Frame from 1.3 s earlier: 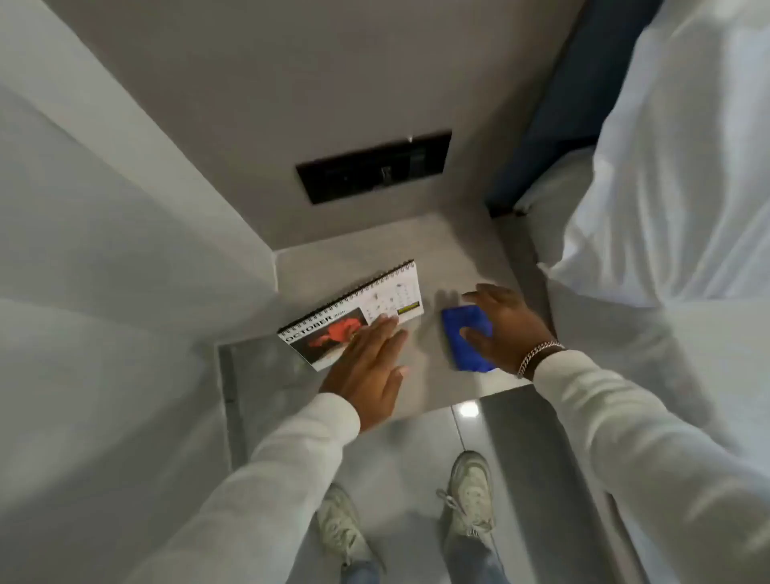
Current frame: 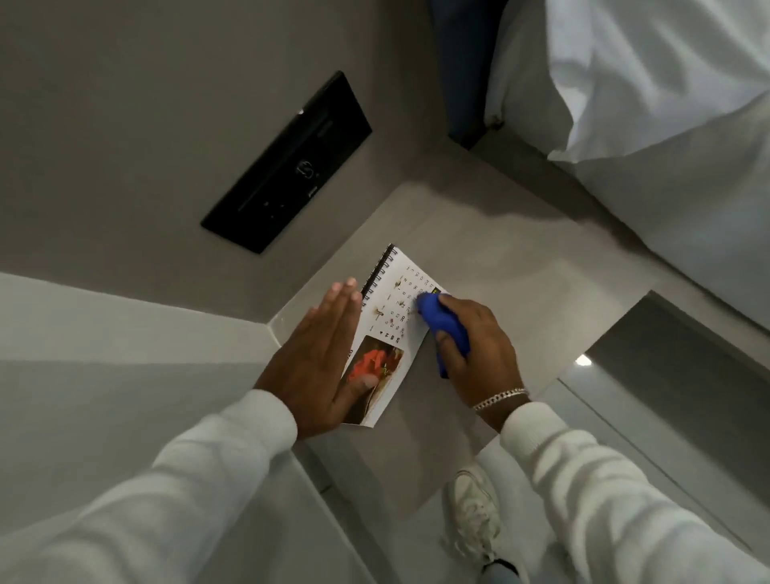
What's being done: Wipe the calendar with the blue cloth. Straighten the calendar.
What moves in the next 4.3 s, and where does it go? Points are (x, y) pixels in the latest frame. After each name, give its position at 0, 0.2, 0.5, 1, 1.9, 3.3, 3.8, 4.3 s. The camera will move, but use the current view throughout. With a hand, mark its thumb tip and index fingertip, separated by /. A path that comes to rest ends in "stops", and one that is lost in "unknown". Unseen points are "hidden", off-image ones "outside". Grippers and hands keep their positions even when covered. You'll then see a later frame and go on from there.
blue cloth: (443, 328) (424, 327) (404, 359) (391, 369) (402, 316) (411, 287) (522, 260) (537, 284)
spiral-bound desk calendar: (385, 334) (383, 333) (384, 331) (379, 328) (369, 329) (368, 321) (378, 321) (375, 330)
left hand: (378, 369)/(356, 293) (379, 369)/(357, 292) (379, 370)/(357, 292) (375, 367)/(356, 290) (374, 368)/(356, 291) (373, 369)/(355, 294) (373, 363)/(351, 295) (364, 371)/(303, 335)
right hand: (441, 334)/(444, 296) (418, 333)/(431, 300) (396, 363)/(409, 332) (378, 379)/(397, 344) (394, 321)/(416, 289) (400, 294)/(422, 263) (528, 290)/(515, 254) (505, 339)/(513, 272)

